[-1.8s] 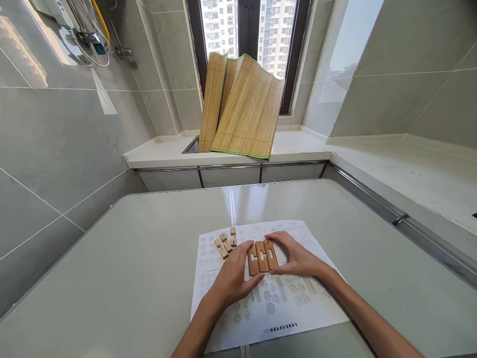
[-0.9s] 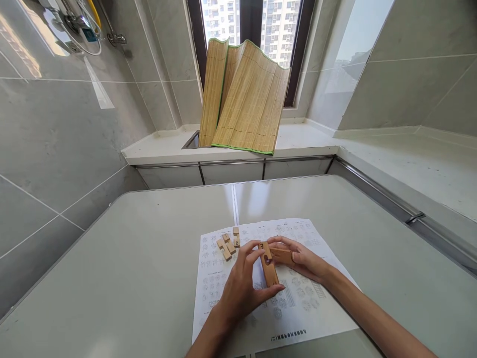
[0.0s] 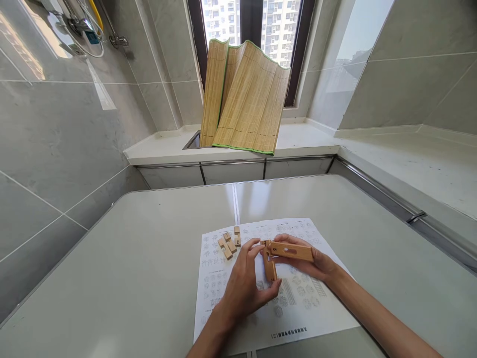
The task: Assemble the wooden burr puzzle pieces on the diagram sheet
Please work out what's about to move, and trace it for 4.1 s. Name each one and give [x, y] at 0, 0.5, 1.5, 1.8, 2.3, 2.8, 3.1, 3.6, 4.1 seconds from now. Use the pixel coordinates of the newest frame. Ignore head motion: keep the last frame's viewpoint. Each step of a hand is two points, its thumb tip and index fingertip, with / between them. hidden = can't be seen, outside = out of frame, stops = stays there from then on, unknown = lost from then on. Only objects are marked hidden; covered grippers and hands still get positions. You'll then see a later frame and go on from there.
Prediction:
dark wooden slotted plank: [291, 252] [292, 247] [285, 236] [281, 243] [278, 245] [275, 251] [273, 252] [266, 259] [265, 259]
dark wooden slotted plank: [268, 262] [267, 256] [262, 247] [265, 251] [265, 251] [264, 255] [266, 255] [271, 257] [272, 257]
left hand: [276, 281]/[266, 247] [272, 275]/[265, 250] [254, 246]/[257, 256] [256, 250]/[259, 261] [255, 248]/[256, 258] [258, 249]/[255, 259] [257, 250]/[256, 260] [265, 255]/[262, 269] [263, 256]/[260, 274]
right hand: [315, 253]/[276, 242] [316, 247]/[278, 239] [297, 243]/[280, 224] [293, 256]/[275, 228] [287, 265]/[272, 231] [280, 273]/[270, 237] [278, 275]/[268, 237] [271, 283]/[262, 240] [270, 284]/[262, 242]

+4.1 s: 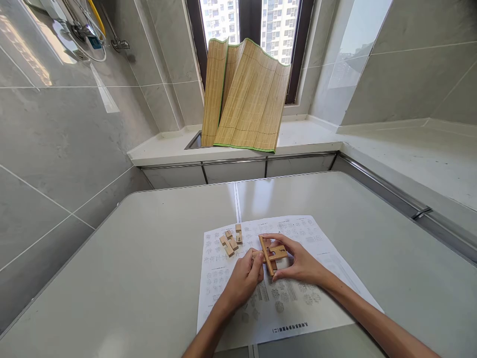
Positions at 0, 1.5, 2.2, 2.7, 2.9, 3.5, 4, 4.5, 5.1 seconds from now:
dark wooden slotted plank: [266, 256] [265, 258] [256, 242] [256, 242] [255, 242] [262, 247] [270, 258] [272, 265] [273, 265]
dark wooden slotted plank: [272, 254] [272, 256] [259, 240] [261, 239] [260, 239] [268, 244] [277, 257] [279, 280] [278, 280]
dark wooden slotted plank: [273, 263] [273, 263] [270, 255] [278, 234] [284, 228] [283, 230] [284, 232] [284, 251] [286, 260]
left hand: [264, 252]/[261, 270] [263, 251]/[259, 266] [254, 240]/[254, 252] [255, 241]/[254, 253] [253, 240]/[254, 252] [260, 245]/[261, 256] [266, 252]/[269, 258] [268, 255]/[268, 267] [268, 255]/[269, 268]
right hand: [271, 280]/[262, 239] [272, 282]/[263, 240] [271, 274]/[267, 229] [277, 245]/[278, 220] [286, 236]/[286, 213] [287, 230]/[280, 222] [286, 231]/[281, 233] [282, 246]/[281, 252] [285, 253]/[281, 255]

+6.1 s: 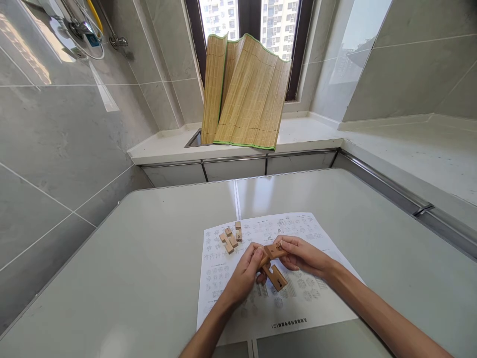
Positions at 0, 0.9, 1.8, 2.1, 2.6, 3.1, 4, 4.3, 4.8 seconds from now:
dark wooden slotted plank: [265, 262] [269, 260] [270, 260] [269, 260] [271, 262] [271, 269] [288, 234] [297, 216] [305, 214]
dark wooden slotted plank: [274, 274] [272, 278] [269, 279] [269, 280] [270, 281] [269, 279] [280, 234] [297, 215] [301, 215]
dark wooden slotted plank: [274, 252] [265, 258] [264, 261] [263, 261] [260, 266] [259, 273] [283, 229] [299, 214] [304, 212]
left hand: [263, 248]/[265, 261] [264, 249]/[264, 262] [260, 249]/[260, 263] [263, 252]/[261, 263] [260, 249]/[267, 254] [260, 249]/[269, 252] [258, 245]/[265, 241] [259, 246]/[265, 244] [260, 249]/[263, 250]
right hand: [279, 243]/[280, 254] [275, 253]/[272, 256] [275, 258]/[277, 259] [276, 263]/[276, 258] [271, 267]/[272, 260] [272, 272]/[274, 262] [293, 223]/[294, 228] [308, 213]/[312, 217] [311, 210]/[318, 216]

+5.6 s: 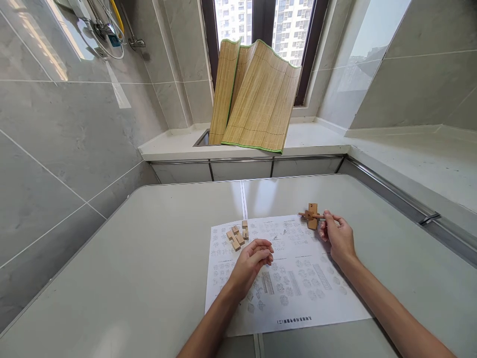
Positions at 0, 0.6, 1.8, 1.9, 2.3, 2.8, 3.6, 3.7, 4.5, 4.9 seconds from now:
pale wooden notched block: [245, 230] [245, 230] [247, 237] [250, 239] [268, 249] [270, 251] [271, 243] [272, 241] [286, 246] [282, 254]
pale wooden notched block: [238, 236] [238, 236] hidden hidden hidden [266, 258] [268, 257] [269, 258] [272, 255] [277, 261]
pale wooden notched block: [233, 241] [233, 241] hidden hidden hidden [262, 265] [260, 259] [260, 260] hidden hidden
left hand: [272, 251]/[273, 248] [269, 247]/[268, 247] [250, 243]/[248, 239] [252, 245]/[251, 240] [271, 263]/[269, 250] [276, 272]/[273, 240] [272, 276]/[267, 248] [272, 274]/[269, 248] [273, 259]/[277, 246] [275, 256]/[286, 263]
right hand: [323, 210]/[327, 217] [302, 224]/[304, 232] [288, 234]/[290, 242] [288, 234]/[290, 242] [285, 236]/[287, 243] [278, 257]/[276, 251] [275, 255]/[274, 249] [276, 252]/[275, 246] [297, 258]/[283, 237] [296, 267]/[276, 242]

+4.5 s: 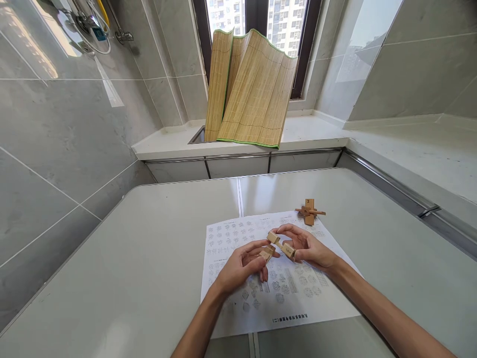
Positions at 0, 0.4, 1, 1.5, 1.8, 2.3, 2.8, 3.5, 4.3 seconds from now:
pale wooden notched block: [281, 245] [277, 253] [272, 253] [272, 252] [271, 252] [270, 250] [268, 248] [267, 251] [268, 253]
pale wooden notched block: [266, 255] [271, 261] [269, 254] [271, 253] [268, 251] [259, 245] [261, 248] [273, 250] [277, 253]
left hand: [267, 259]/[272, 245] [268, 256]/[280, 263] [263, 245]/[275, 245] [263, 244]/[272, 242] [266, 246]/[267, 242] [270, 247]/[259, 239] [274, 255]/[255, 239] [264, 242]/[270, 239] [263, 240]/[281, 239]
right hand: [291, 257]/[277, 235] [290, 266]/[271, 241] [278, 268]/[269, 237] [279, 268]/[271, 236] [278, 268]/[271, 236] [278, 263]/[271, 238] [278, 257]/[268, 242] [273, 263]/[271, 234] [268, 269]/[266, 239]

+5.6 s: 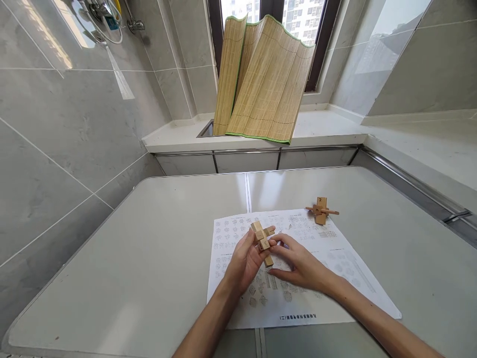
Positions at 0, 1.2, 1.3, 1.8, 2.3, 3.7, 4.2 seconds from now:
pale wooden notched block: [260, 237] [258, 239] [264, 243] [271, 247] [272, 249] [274, 250] [276, 254]
pale wooden notched block: [265, 233] [264, 242] [269, 244] [273, 247] [275, 248] [275, 249] [280, 255]
pale wooden notched block: [268, 259] [287, 235] [287, 237] [283, 243] [281, 244] [283, 252] [281, 263]
left hand: [252, 227]/[269, 227] [252, 225]/[268, 240] [256, 226]/[277, 243] [262, 230]/[284, 241] [267, 233]/[284, 243] [268, 232]/[288, 249] [272, 237]/[274, 245]
right hand: [272, 271]/[263, 252] [296, 227]/[277, 228] [296, 229]/[277, 230] [287, 238]/[274, 236] [287, 242]/[274, 238] [284, 247]/[270, 239] [281, 242]/[278, 246]

